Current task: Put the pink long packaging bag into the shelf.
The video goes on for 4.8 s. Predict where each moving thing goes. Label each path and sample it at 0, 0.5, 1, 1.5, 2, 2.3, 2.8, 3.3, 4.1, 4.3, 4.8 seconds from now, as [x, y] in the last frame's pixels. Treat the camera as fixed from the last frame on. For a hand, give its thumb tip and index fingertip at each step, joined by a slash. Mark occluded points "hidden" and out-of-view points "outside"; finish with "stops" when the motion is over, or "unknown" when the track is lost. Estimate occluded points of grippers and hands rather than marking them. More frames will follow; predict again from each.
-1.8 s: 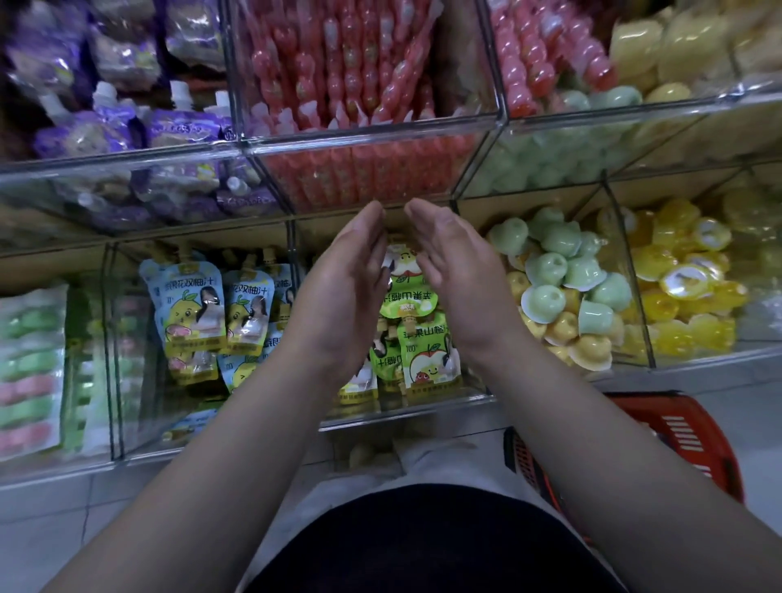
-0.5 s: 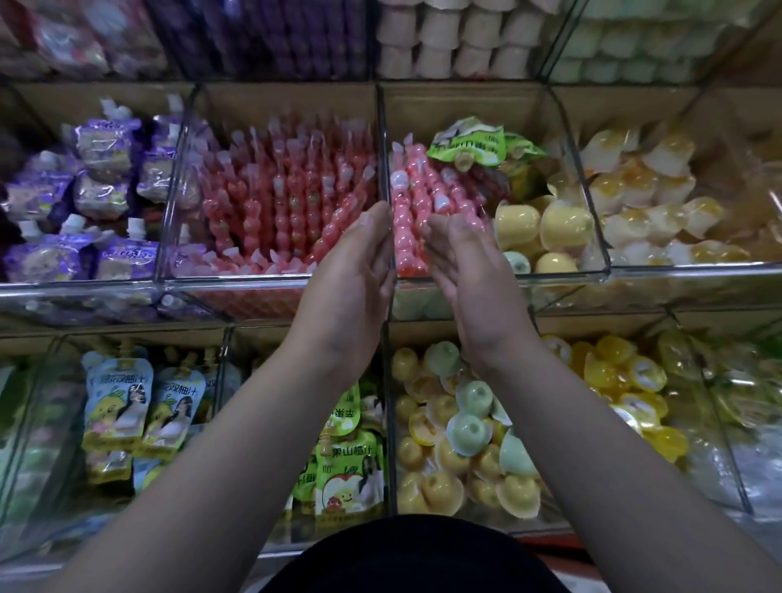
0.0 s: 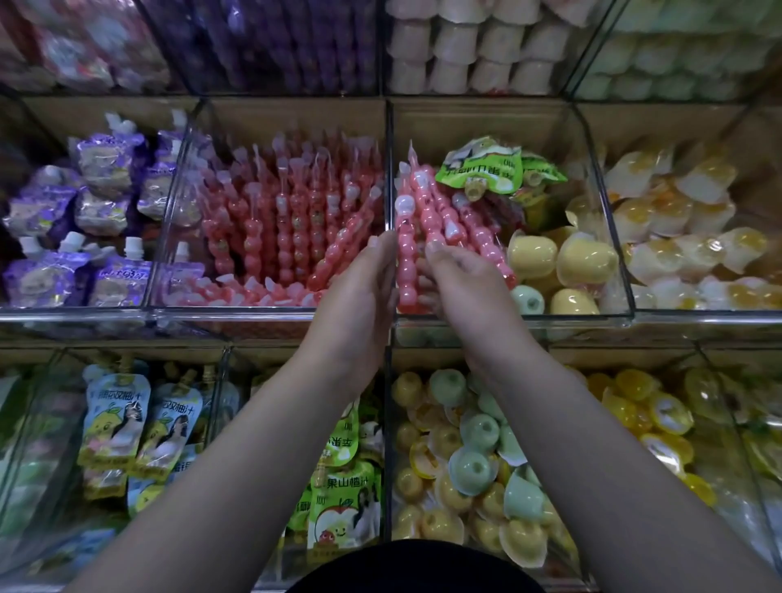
pink beaded jelly stick: [406, 251] [393, 252] [345, 220] [337, 188] [346, 236] [322, 225] [317, 223] hidden hidden hidden hidden
pink beaded jelly stick: [426, 205] [426, 205] [426, 205] [426, 205] [426, 205] [426, 205] [426, 205] [426, 205] [426, 205] [422, 228] [424, 228]
left hand: [388, 243]/[431, 249] [375, 239]/[400, 235] [310, 210]/[337, 200] [310, 176]/[334, 184] [325, 223]/[332, 225] [318, 219]/[329, 214] [303, 201]/[289, 191] [241, 171]/[263, 186] [390, 182]/[431, 204] [398, 184]/[445, 207] [396, 166]/[439, 180]
right hand: [423, 234]/[406, 251] [386, 254]/[377, 271] [328, 230]/[314, 244] [324, 217]/[328, 203] [329, 231]/[358, 222] [323, 238]/[335, 200] [310, 243]/[311, 237] [278, 230]/[276, 205] [422, 178]/[408, 180] [424, 181]/[410, 186] [456, 181]/[419, 192]

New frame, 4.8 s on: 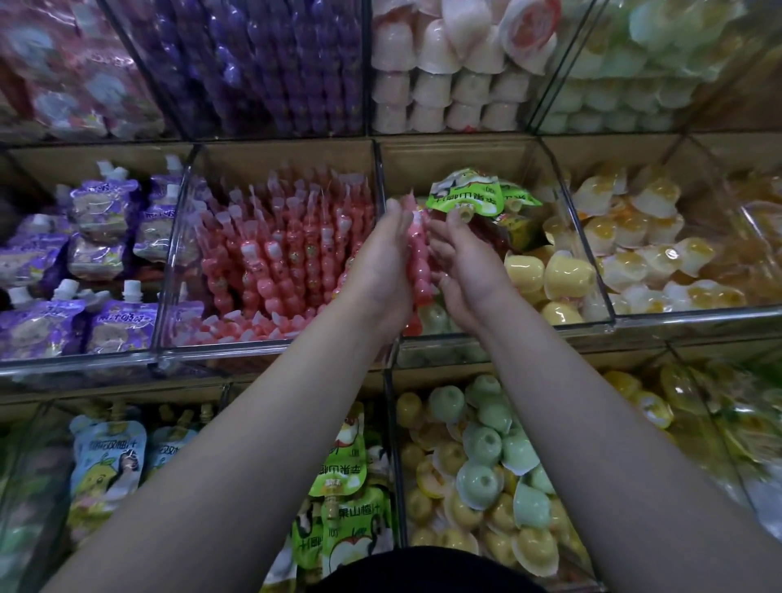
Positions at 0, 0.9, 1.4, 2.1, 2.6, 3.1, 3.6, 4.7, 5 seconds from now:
pink beaded jelly stick: [419, 254] [316, 222] [310, 264] hidden hidden hidden hidden hidden hidden
pink beaded jelly stick: [427, 241] [427, 241] [427, 241] [427, 241] [427, 241] [427, 239] [423, 238] [318, 233] [314, 255]
left hand: [395, 201]/[433, 211] [284, 195]/[327, 202] [288, 209]/[321, 234] [307, 206]/[347, 215] [387, 213]/[425, 228] [405, 220]/[446, 230] [411, 217]/[445, 235] [311, 217]/[328, 212] [311, 229]/[319, 233]
right hand: [448, 211]/[414, 222] [334, 208]/[313, 208] [303, 220]/[298, 230] [333, 210]/[326, 212] [437, 197]/[420, 199] [444, 205]/[421, 217] [432, 216]/[413, 218] [333, 235]/[323, 216] [319, 256]/[311, 244]

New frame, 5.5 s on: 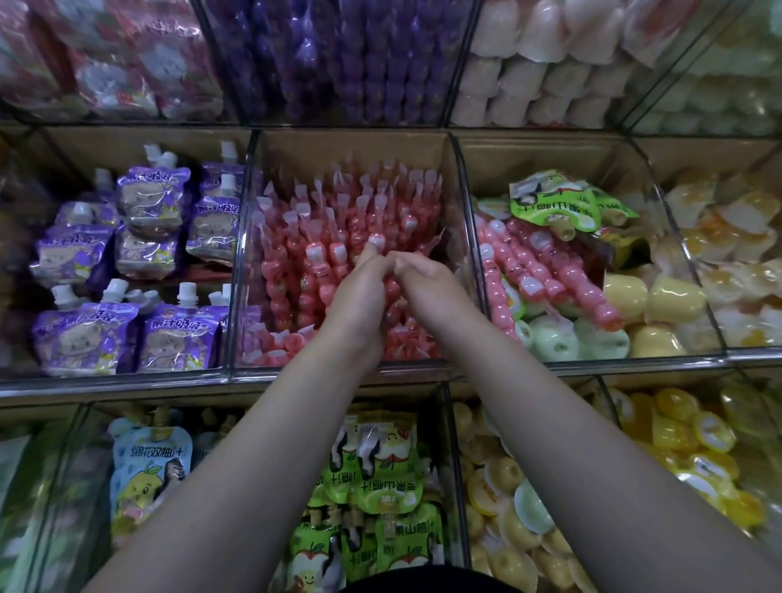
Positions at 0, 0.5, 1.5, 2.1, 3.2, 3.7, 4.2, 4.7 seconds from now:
pink beaded jelly stick: [495, 287] [501, 285] [513, 282] [517, 280] [411, 254] [398, 272] hidden hidden
left hand: [393, 256]/[377, 238] [427, 236]/[450, 234] [540, 238]/[577, 260] [514, 235]/[537, 243] [402, 235]/[433, 238] [407, 228]/[397, 236] [431, 232]/[462, 235] [503, 240]/[510, 229]
right hand: [396, 257]/[378, 250] [453, 224]/[433, 213] [531, 225]/[489, 235] [540, 253]/[525, 233] [416, 266]/[412, 224] [406, 257]/[421, 229] [437, 259]/[441, 225] [526, 241]/[522, 217]

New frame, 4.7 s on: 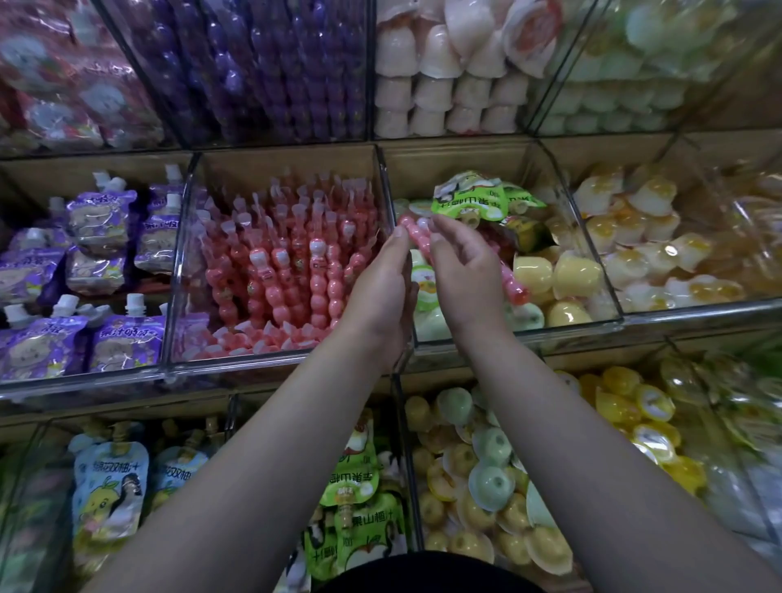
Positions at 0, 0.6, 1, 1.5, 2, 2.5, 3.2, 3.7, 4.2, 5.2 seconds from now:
pink beaded jelly stick: [419, 238] [424, 230] [423, 241] [425, 243] [372, 249] [335, 249] [318, 263] [321, 271] hidden hidden
left hand: [407, 231]/[422, 223] [423, 221]/[454, 233] [421, 229]/[451, 241] unknown
right hand: [430, 231]/[429, 211] [422, 249]/[420, 225] [433, 247]/[422, 230] [425, 221]/[410, 226] [392, 218]/[362, 224] [388, 214]/[331, 235] [331, 230]/[316, 248] [335, 218]/[326, 233] [405, 213]/[371, 219] [519, 202]/[477, 208]

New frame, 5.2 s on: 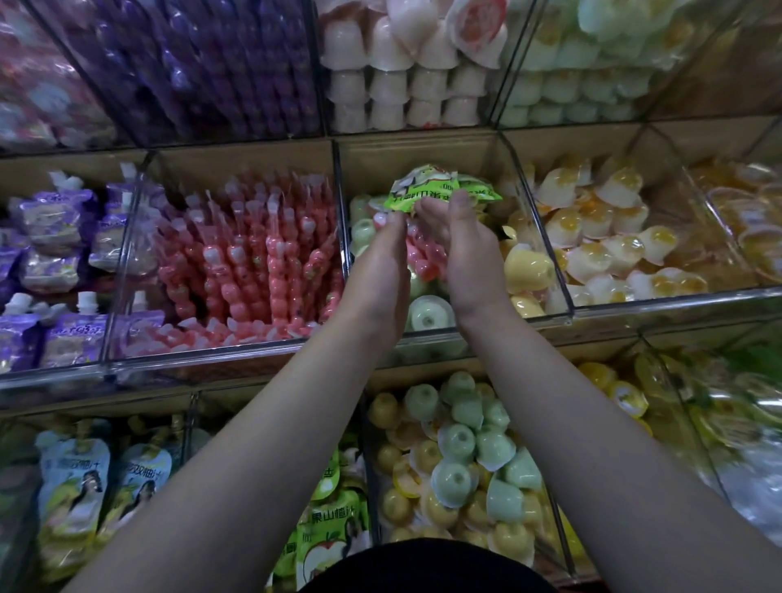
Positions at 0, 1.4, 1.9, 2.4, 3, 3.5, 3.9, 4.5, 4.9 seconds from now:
pink beaded jelly stick: hidden [391, 280] [332, 263] [270, 251] [246, 264] [252, 275] [246, 273] stops
pink beaded jelly stick: [405, 256] [405, 256] [405, 256] [405, 256] [405, 256] [405, 256] [405, 256] [396, 250] [390, 245]
left hand: [408, 219]/[422, 230] [382, 244]/[403, 240] [325, 231]/[342, 225] [253, 229]/[275, 212] [238, 244]/[252, 229] [246, 243]/[261, 233] [247, 240]/[259, 232] [329, 247]/[337, 235] [338, 222]/[363, 223]
right hand: [455, 195]/[422, 202] [392, 257]/[398, 225] [334, 244]/[347, 215] [281, 249]/[285, 208] [266, 269]/[262, 228] [267, 262]/[270, 231] [276, 245]/[273, 232] [367, 224]/[380, 211] [392, 219]/[371, 215]

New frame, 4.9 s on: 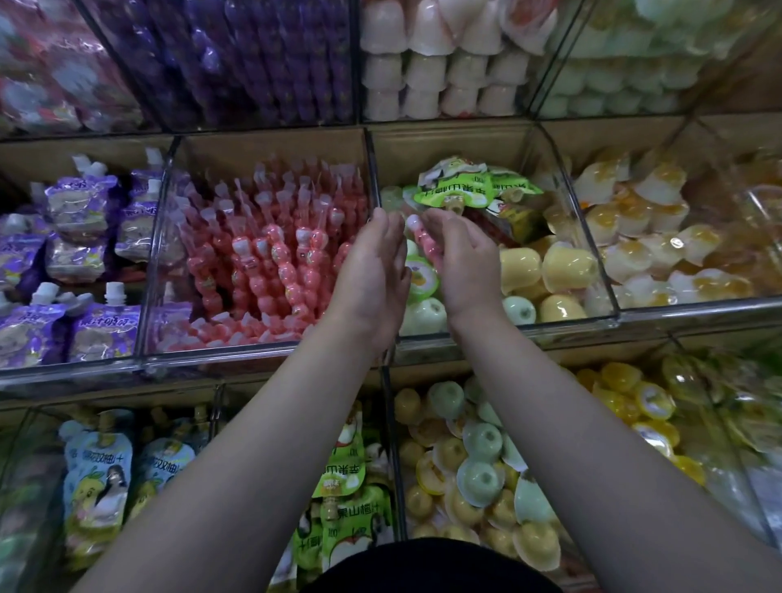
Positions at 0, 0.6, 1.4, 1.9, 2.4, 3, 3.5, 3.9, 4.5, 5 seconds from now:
pink beaded jelly stick: [425, 240] [421, 248] [409, 232] [351, 224] [329, 235] [323, 271] hidden hidden hidden hidden
left hand: [379, 215]/[399, 217] [400, 213]/[443, 227] [370, 202]/[421, 213] [292, 202]/[349, 211] [265, 219]/[310, 225] [277, 227]/[313, 235] [278, 213]/[323, 225] [313, 204]/[366, 215] [398, 208]/[449, 208] [422, 212]/[450, 223]
right hand: [436, 214]/[414, 209] [432, 214]/[413, 229] [427, 215]/[408, 203] [342, 230]/[352, 207] [324, 259]/[325, 226] [313, 241]/[303, 241] [336, 220]/[314, 226] [377, 210]/[350, 214] [456, 203]/[432, 204] [471, 203]/[445, 221]

